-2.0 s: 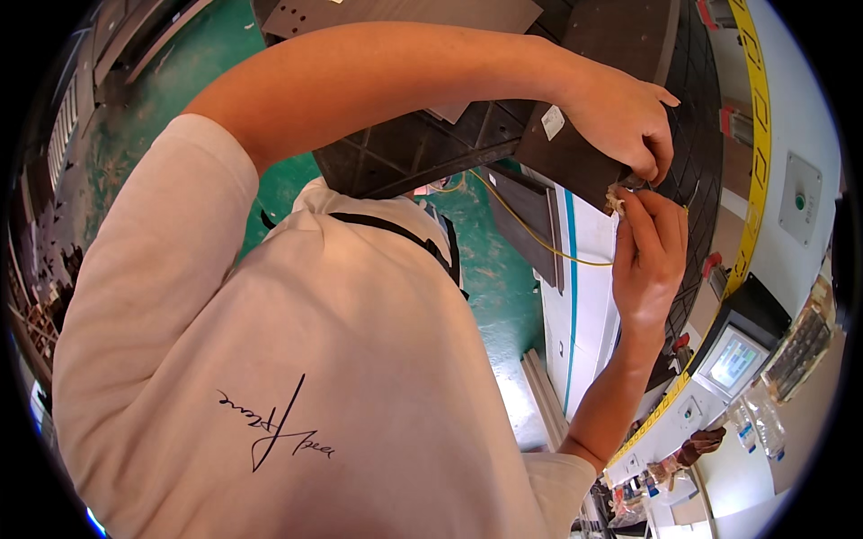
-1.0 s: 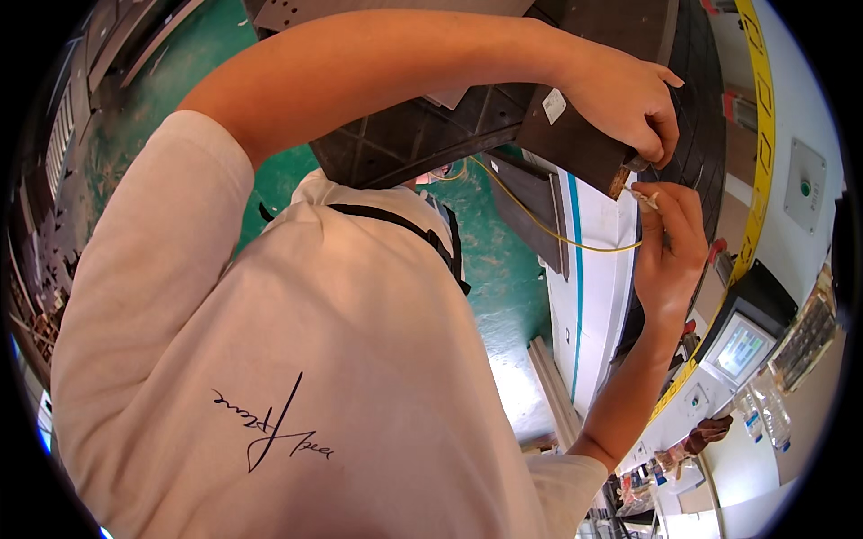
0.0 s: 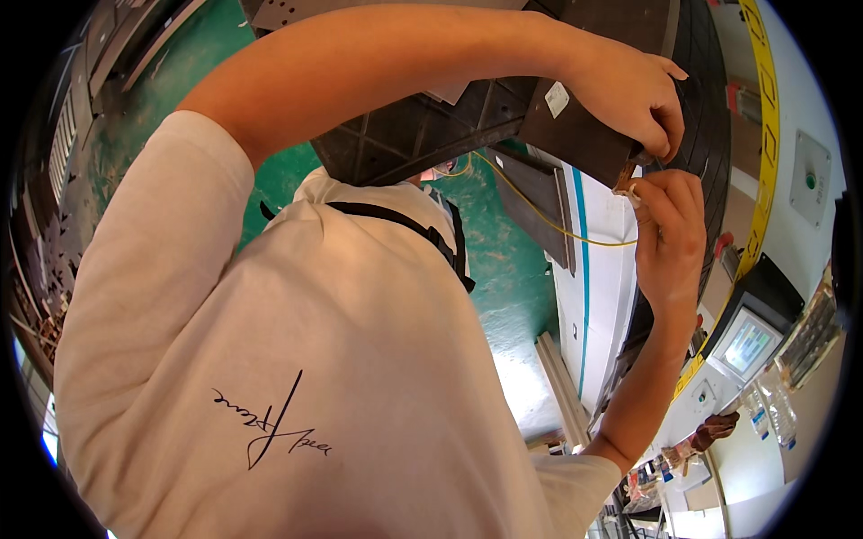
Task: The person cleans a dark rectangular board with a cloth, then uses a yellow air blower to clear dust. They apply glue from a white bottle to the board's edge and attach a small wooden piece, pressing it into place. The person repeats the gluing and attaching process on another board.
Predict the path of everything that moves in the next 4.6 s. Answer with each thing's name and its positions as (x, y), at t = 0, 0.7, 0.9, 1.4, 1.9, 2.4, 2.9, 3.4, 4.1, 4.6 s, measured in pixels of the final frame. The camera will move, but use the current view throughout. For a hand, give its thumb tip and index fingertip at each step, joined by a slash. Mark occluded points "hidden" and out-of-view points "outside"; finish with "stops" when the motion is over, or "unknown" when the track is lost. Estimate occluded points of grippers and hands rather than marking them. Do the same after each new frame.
small worn brown cardboard scrap: (630, 193) (668, 224) (657, 221) (635, 202) (615, 185) (637, 204) (657, 209) (621, 195) (629, 191) (647, 196)
right hand: (643, 201)/(639, 184) (665, 231)/(661, 219) (660, 229)/(658, 207) (656, 215)/(658, 200) (645, 208)/(635, 182) (657, 218)/(648, 199) (673, 219)/(674, 208) (638, 220)/(634, 191) (635, 216)/(632, 191) (652, 219)/(650, 197)

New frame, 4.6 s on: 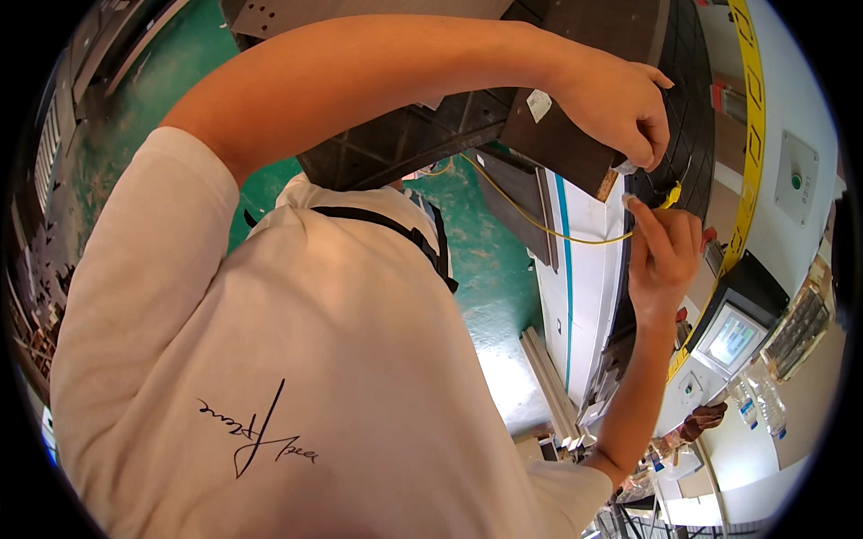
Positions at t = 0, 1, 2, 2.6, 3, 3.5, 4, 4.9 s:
dark rectangular board: (581, 100) (584, 107) (583, 105) (585, 105) (589, 113) (586, 108) (585, 105) (540, 49)
small worn brown cardboard scrap: (630, 201) (628, 184) (623, 189) (636, 237) (654, 248) (640, 255) (647, 254) (327, 331)
left hand: (649, 164)/(641, 166) (643, 155)/(644, 162) (645, 156)/(646, 161) (649, 161)/(656, 166) (646, 160)/(645, 160) (648, 161)/(650, 158) (647, 164)/(646, 164) outside/(590, 23)
right hand: (634, 222)/(633, 202) (627, 193)/(631, 182) (624, 195)/(624, 181) (630, 240)/(637, 229) (655, 254)/(660, 239) (643, 262)/(648, 251) (641, 260)/(649, 245) (334, 330)/(332, 327)

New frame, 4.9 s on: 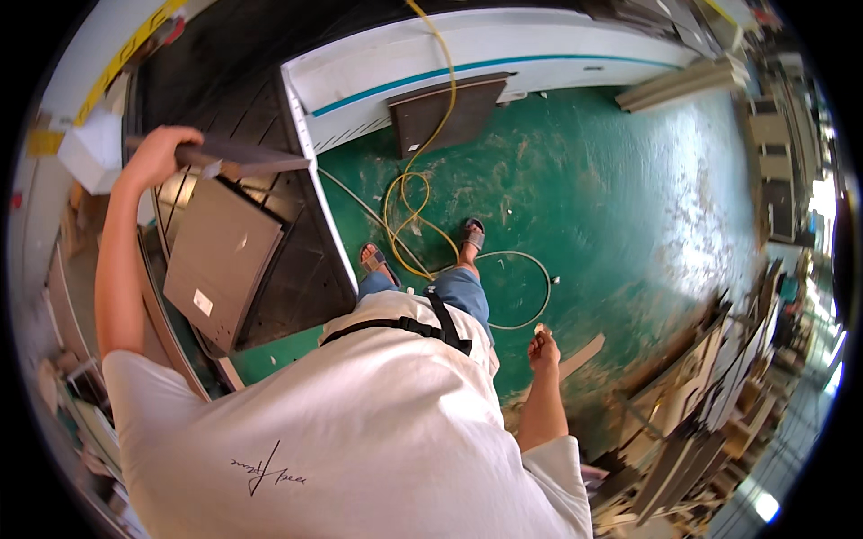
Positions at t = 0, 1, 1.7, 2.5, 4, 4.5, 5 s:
dark rectangular board: (227, 158) (571, 259) (610, 331) (575, 326) (663, 349) (687, 387) (668, 365)
torn corrugated cardboard piece: hidden (583, 333) (583, 333) (584, 335) (667, 356) (709, 362) (737, 293)
left hand: (177, 155)/(197, 134) (558, 266)/(560, 251) (609, 339)/(608, 329) (581, 339)/(577, 336) (663, 359)/(660, 345) (686, 394)/(688, 375) (665, 378)/(662, 355)
right hand: (542, 324)/(538, 325) (505, 421)/(503, 417) (578, 396)/(575, 393) (591, 338)/(595, 331) (677, 350)/(678, 349) (707, 373)/(717, 374) (751, 293)/(749, 286)

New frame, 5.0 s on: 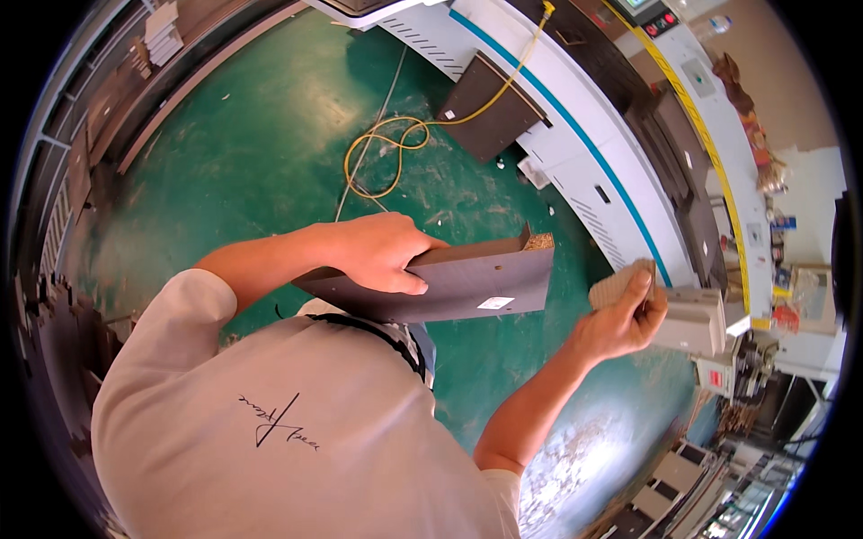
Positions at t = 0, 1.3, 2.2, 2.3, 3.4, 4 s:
dark rectangular board: (445, 283) outside outside outside outside outside
torn corrugated cardboard piece: (622, 284) outside outside outside outside outside
left hand: (425, 287)/(451, 254) outside outside outside outside outside
right hand: (650, 271)/(647, 275) outside outside outside outside outside

